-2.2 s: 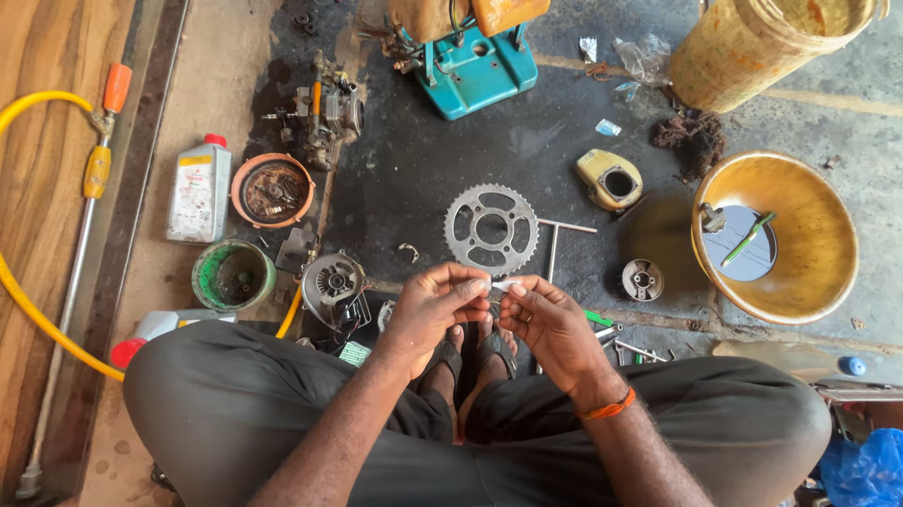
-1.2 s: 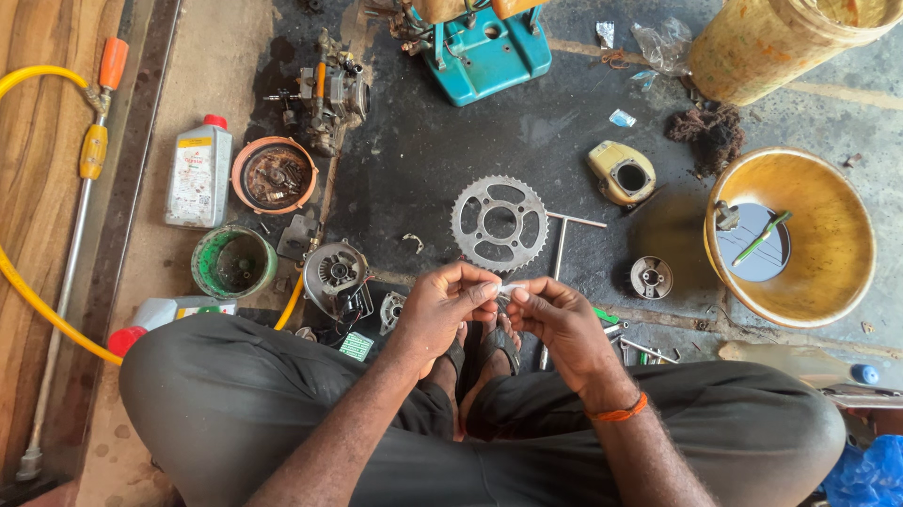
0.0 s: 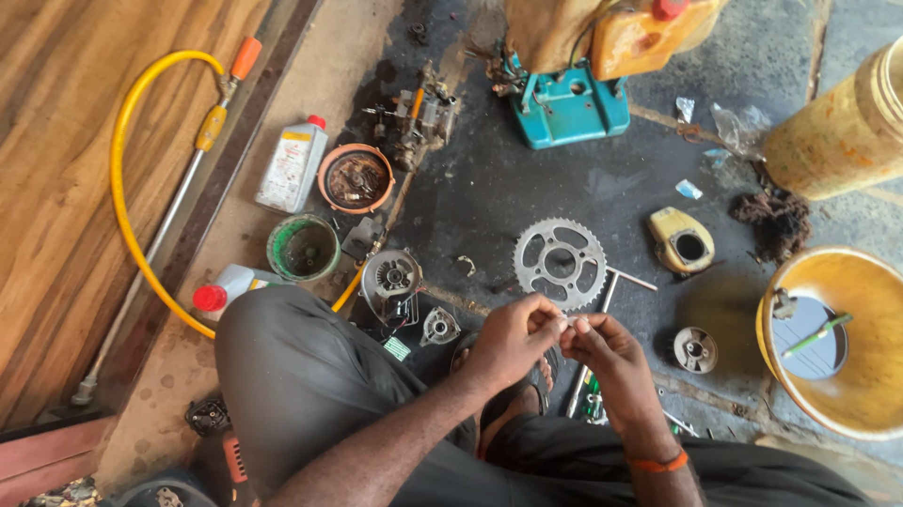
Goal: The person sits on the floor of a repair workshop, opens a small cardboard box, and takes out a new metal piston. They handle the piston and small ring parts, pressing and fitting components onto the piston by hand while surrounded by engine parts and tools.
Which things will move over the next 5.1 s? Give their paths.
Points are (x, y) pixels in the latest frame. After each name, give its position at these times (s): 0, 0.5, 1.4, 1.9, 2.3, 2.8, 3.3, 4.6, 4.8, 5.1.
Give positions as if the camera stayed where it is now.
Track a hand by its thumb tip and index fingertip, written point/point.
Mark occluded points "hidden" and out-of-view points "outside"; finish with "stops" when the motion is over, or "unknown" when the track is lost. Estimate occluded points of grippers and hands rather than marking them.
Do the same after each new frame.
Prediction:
small white plastic packet: (570, 321) (540, 300) (489, 266) (430, 265) (434, 255) stops
small green cardboard box: (397, 348) (397, 348) (397, 348) (397, 348) (397, 348) (397, 348) (397, 348) (356, 298) (292, 195) (371, 117)
left hand: (563, 322)/(559, 318) (551, 327)/(544, 334) (491, 263)/(479, 266) (438, 218)/(426, 223) (402, 170)/(388, 153) (430, 296)/(421, 286) (486, 365)/(495, 354) (379, 276)/(357, 254) (317, 187)/(300, 161) (360, 136)/(353, 79)
right hand: (585, 324)/(570, 328) (577, 329)/(557, 342) (567, 322)/(560, 316) (581, 328)/(575, 326) (582, 326)/(577, 322) (508, 439)/(539, 426) (512, 461)/(550, 443) (548, 401)/(559, 390) (544, 410)/(555, 394) (534, 437)/(546, 429)

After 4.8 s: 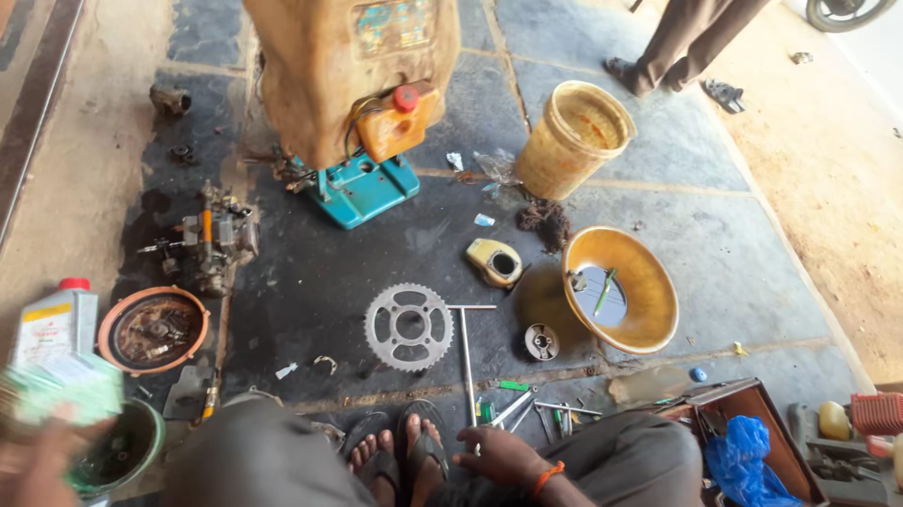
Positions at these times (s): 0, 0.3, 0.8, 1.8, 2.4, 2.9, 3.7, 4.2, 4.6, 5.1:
small green cardboard box: (66, 390) (151, 279) (326, 306) (422, 353) (444, 359) (430, 357) (445, 368) (442, 358) (451, 375) (435, 377)
left hand: (102, 366)/(65, 343) (146, 304)/(114, 247) (312, 304)/(316, 288) (435, 358)/(415, 325) (427, 340)/(440, 334) (402, 329)/(445, 329) (408, 341)/(457, 344) (445, 384)/(439, 320) (448, 404)/(461, 340) (419, 373)/(451, 351)
right hand: (456, 463)/(459, 441) (460, 494)/(466, 479) (439, 420)/(441, 423) (431, 385)/(441, 331) (449, 392)/(459, 325) (460, 402)/(478, 336) (469, 400)/(464, 334) (493, 366)/(479, 335) (479, 382)/(466, 345) (485, 385)/(482, 358)

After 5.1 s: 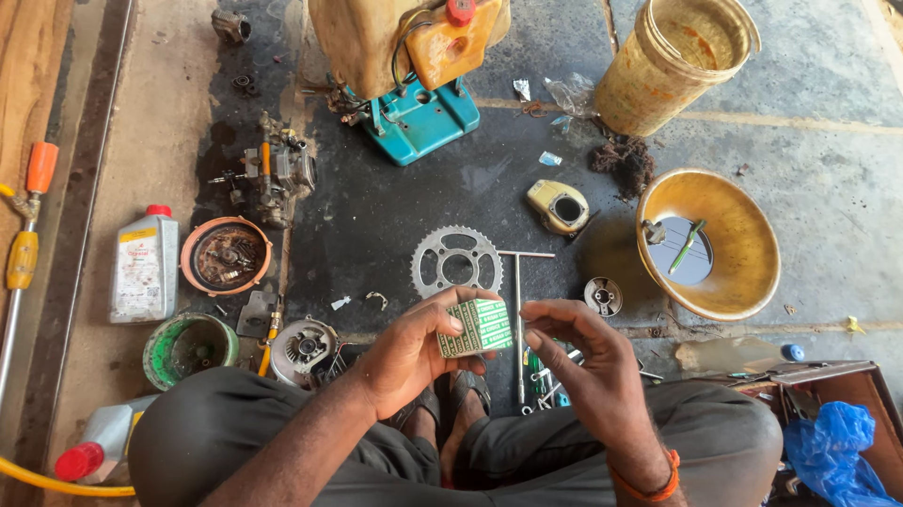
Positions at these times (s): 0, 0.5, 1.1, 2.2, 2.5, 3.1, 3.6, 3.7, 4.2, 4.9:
small green cardboard box: (474, 327) (468, 334) (483, 333) (478, 349) (475, 350) (488, 342) (488, 351) (484, 349) (478, 349) (477, 330)
left hand: (455, 322)/(494, 301) (455, 322)/(495, 309) (478, 360)/(510, 303) (462, 379)/(511, 313) (471, 378)/(514, 313) (482, 379)/(522, 306) (485, 381)/(518, 314) (480, 383)/(515, 314) (475, 375)/(515, 312) (470, 347)/(498, 288)
right hand: (527, 341)/(527, 312) (498, 369)/(503, 312) (519, 340)/(500, 314) (489, 367)/(486, 306) (485, 370)/(480, 317) (498, 354)/(504, 329) (505, 350)/(493, 334) (502, 353)/(490, 337) (496, 350)/(490, 336) (530, 349)/(510, 317)

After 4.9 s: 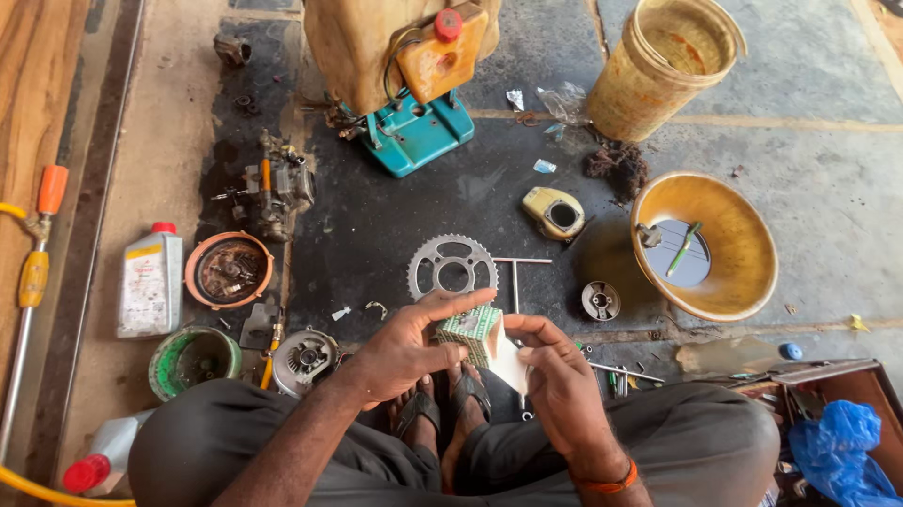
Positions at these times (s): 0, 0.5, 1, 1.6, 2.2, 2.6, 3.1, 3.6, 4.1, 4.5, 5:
small green cardboard box: (471, 335) (469, 326) (483, 337) (481, 325) (481, 322) (476, 302) (470, 319) (474, 331) (486, 342) stops
left hand: (463, 352)/(490, 294) (463, 344)/(487, 290) (469, 354)/(497, 302) (467, 343)/(488, 289) (467, 339)/(487, 283) (470, 321)/(467, 273) (462, 334)/(477, 295) (464, 358)/(495, 308) (473, 364)/(502, 317) stops
right hand: (524, 353)/(503, 322) (523, 368)/(496, 331) (515, 354)/(521, 317) (513, 352)/(526, 312) (497, 354)/(516, 342) (441, 376)/(502, 314) (552, 347)/(565, 325) (509, 358)/(504, 329) (510, 363)/(512, 344) (512, 359)/(517, 345) (513, 356)/(510, 353)

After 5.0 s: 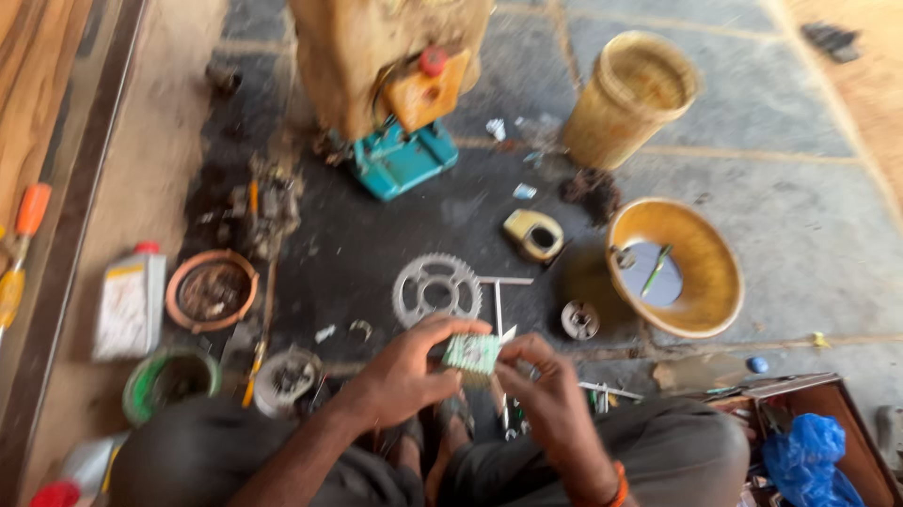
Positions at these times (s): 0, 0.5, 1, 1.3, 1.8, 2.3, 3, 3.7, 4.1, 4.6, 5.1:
small green cardboard box: (473, 356) (469, 362) (469, 359) (428, 299) (397, 294) (413, 296) (466, 359) (456, 334) (451, 325) (450, 325) (448, 333)
small metal piston: hidden hidden (518, 362) (553, 313) hidden hidden (464, 315) stops
clear plastic bag of piston rings: hidden hidden hidden hidden (420, 284) (433, 291) (465, 323) (488, 346) (510, 345) (517, 346) (510, 355)
left hand: (460, 378)/(487, 330) (457, 381)/(482, 331) (454, 364)/(478, 338) (404, 303)/(422, 276) (392, 299)/(413, 263) (402, 305)/(427, 269) (465, 387)/(475, 334) (422, 358)/(452, 310) (402, 343)/(437, 308) (392, 337)/(433, 298) (411, 330)/(455, 301)
right hand: (495, 371)/(493, 368) (512, 364)/(505, 365) (543, 359)/(529, 357) (581, 320)/(562, 312) (470, 331)/(480, 306) (470, 335)/(478, 305) (481, 331)/(448, 338) (499, 325)/(459, 329) (530, 320)/(490, 321) (558, 310)/(491, 310) (527, 352)/(496, 345)

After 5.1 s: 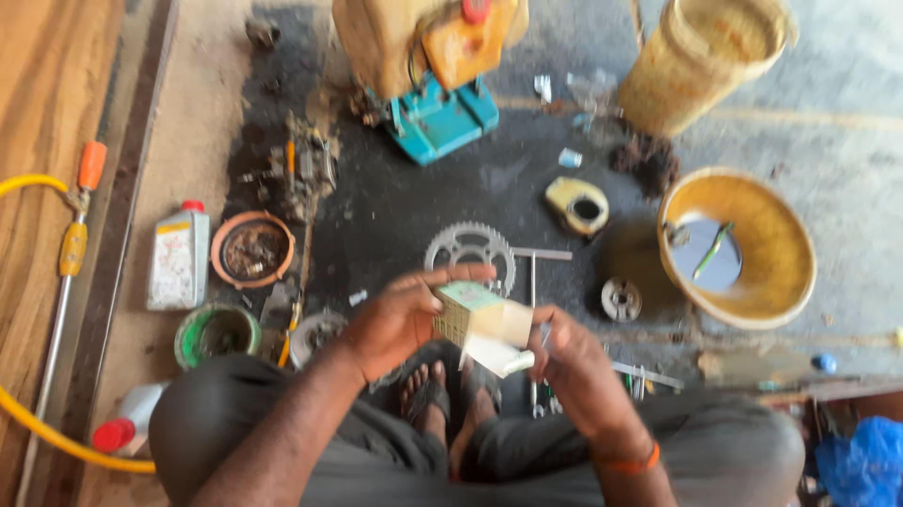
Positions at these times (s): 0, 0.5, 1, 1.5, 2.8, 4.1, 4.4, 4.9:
small green cardboard box: (473, 317) (485, 335) (543, 330) outside (852, 325) stops
clear plastic bag of piston rings: (542, 335) (547, 340) (698, 336) (848, 333) (496, 323) (497, 353) (499, 347) (495, 339)
left hand: (438, 304)/(486, 276) (464, 325)/(480, 283) (425, 323)/(427, 286) (423, 314)/(425, 281) (489, 313)/(496, 316) (492, 316)/(505, 334) (492, 316)/(502, 325) (493, 309)/(496, 315)
right hand: (560, 333)/(527, 324) (518, 343)/(521, 345) (563, 340)/(567, 330) (836, 312)/(854, 306) (511, 328)/(506, 331) (520, 330)/(532, 354) (532, 322)/(516, 339) (514, 341)/(509, 325)

